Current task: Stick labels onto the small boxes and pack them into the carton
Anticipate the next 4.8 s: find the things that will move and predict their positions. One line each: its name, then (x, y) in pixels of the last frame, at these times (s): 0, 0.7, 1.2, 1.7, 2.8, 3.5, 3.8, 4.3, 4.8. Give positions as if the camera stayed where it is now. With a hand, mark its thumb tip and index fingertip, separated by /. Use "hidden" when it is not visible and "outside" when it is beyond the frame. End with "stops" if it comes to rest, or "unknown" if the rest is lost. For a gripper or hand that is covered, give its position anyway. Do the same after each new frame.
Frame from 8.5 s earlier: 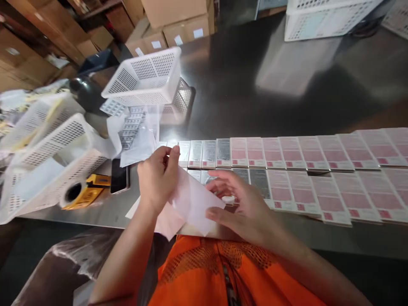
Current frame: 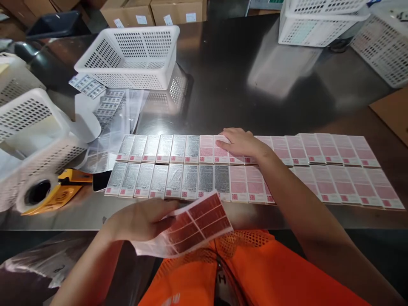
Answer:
sheet of silver labels: hidden (180, 214) (174, 195) (201, 196) (215, 207) (216, 208) (202, 210) (166, 195) (167, 187)
silver label: hidden hidden hidden hidden hidden hidden hidden (206, 224) (226, 124)
right hand: (216, 142)/(219, 138) (213, 156)/(209, 139) (216, 179)/(210, 163) (228, 168)/(236, 164) (233, 172)/(229, 168) (236, 173)/(234, 171) (219, 179)/(213, 175) (214, 232)/(211, 238) (228, 127)/(237, 124)

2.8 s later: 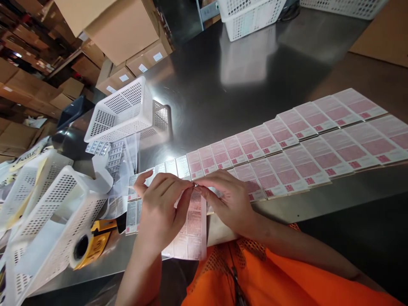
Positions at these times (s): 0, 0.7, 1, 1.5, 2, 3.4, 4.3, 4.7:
sheet of silver labels: (188, 225) (190, 225) (183, 230) (164, 223) (160, 215) (170, 208) (172, 206) (172, 205)
silver label: hidden hidden hidden (182, 246) (192, 147) (194, 161) stops
left hand: (187, 187)/(193, 190) (188, 185)/(194, 187) (190, 182)/(189, 189) (168, 170)/(171, 174) (186, 169)/(189, 168) (192, 169)/(195, 182) stops
right hand: (200, 186)/(194, 185) (205, 186)/(199, 186) (196, 195)/(190, 193) (198, 249)/(201, 255) (194, 144)/(203, 138) (193, 151)/(200, 153) stops

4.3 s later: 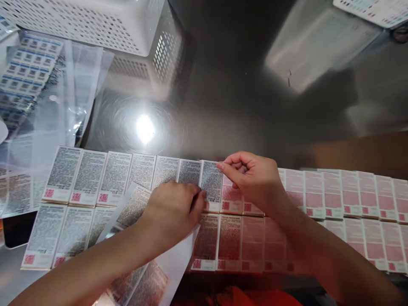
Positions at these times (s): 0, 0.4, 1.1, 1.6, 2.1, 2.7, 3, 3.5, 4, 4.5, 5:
sheet of silver labels: (150, 259) (151, 260) (141, 279) outside outside outside outside outside outside outside (149, 295)
left hand: (200, 192)/(194, 209) (200, 191)/(194, 208) (204, 201)/(192, 216) (221, 226)/(190, 231) outside/(139, 269) outside outside outside outside outside/(165, 278) (152, 189)/(151, 192)
right hand: (217, 162)/(223, 169) (217, 162)/(222, 169) (219, 164)/(231, 150) (203, 301)/(215, 233) (247, 282)/(271, 276) outside outside/(231, 301) outside/(239, 278) (231, 300)/(238, 301) (224, 300)/(208, 293) unknown

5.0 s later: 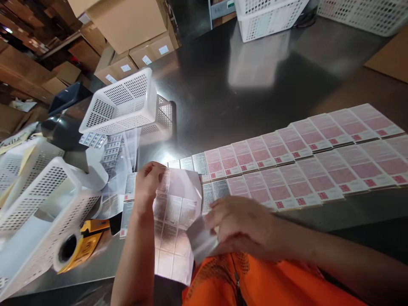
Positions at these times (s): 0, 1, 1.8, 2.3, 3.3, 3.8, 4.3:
sheet of silver labels: (175, 223) (194, 221) (198, 202) (200, 209) (201, 209) (200, 210) (194, 220)
silver label: (201, 238) (213, 157) (212, 155) (214, 160) stops
left hand: (164, 168)/(164, 170) (211, 167)/(209, 181) (213, 169)/(206, 182) (211, 168)/(210, 182) (211, 169)/(211, 182) (212, 169)/(208, 181) (215, 173)/(203, 183)
right hand: (215, 234)/(219, 244) (211, 146)/(219, 148) (209, 146)/(218, 149) (211, 150)/(219, 152) (212, 150)/(218, 152) (212, 149)/(218, 152) (212, 158)/(213, 142)

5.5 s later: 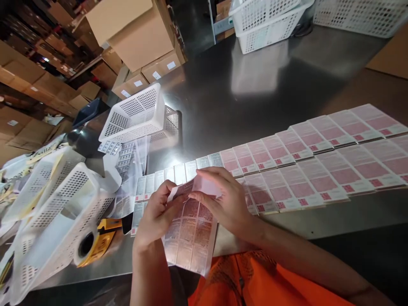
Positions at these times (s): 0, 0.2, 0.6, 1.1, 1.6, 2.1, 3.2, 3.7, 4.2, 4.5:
sheet of silver labels: (190, 228) (189, 231) (194, 230) (198, 228) (199, 226) (199, 226) (203, 222) (195, 226) (142, 227) (197, 259)
silver label: hidden hidden hidden hidden hidden hidden hidden (190, 205) (250, 195) (256, 178)
left hand: (183, 195)/(179, 196) (188, 196)/(188, 185) (195, 191)/(196, 192) (197, 189)/(196, 191) (197, 188)/(197, 188) (197, 191)/(195, 190) (197, 191)/(197, 184) (179, 188)/(178, 186) (166, 152)/(170, 165) (240, 192)/(236, 206)
right hand: (192, 193)/(194, 172) (193, 194)/(193, 180) (197, 193)/(202, 169) (201, 191)/(211, 171) (203, 190)/(205, 177) (204, 189)/(204, 189) (206, 188)/(203, 186) (197, 220)/(198, 226) (260, 198)/(270, 187) (259, 179)/(268, 167)

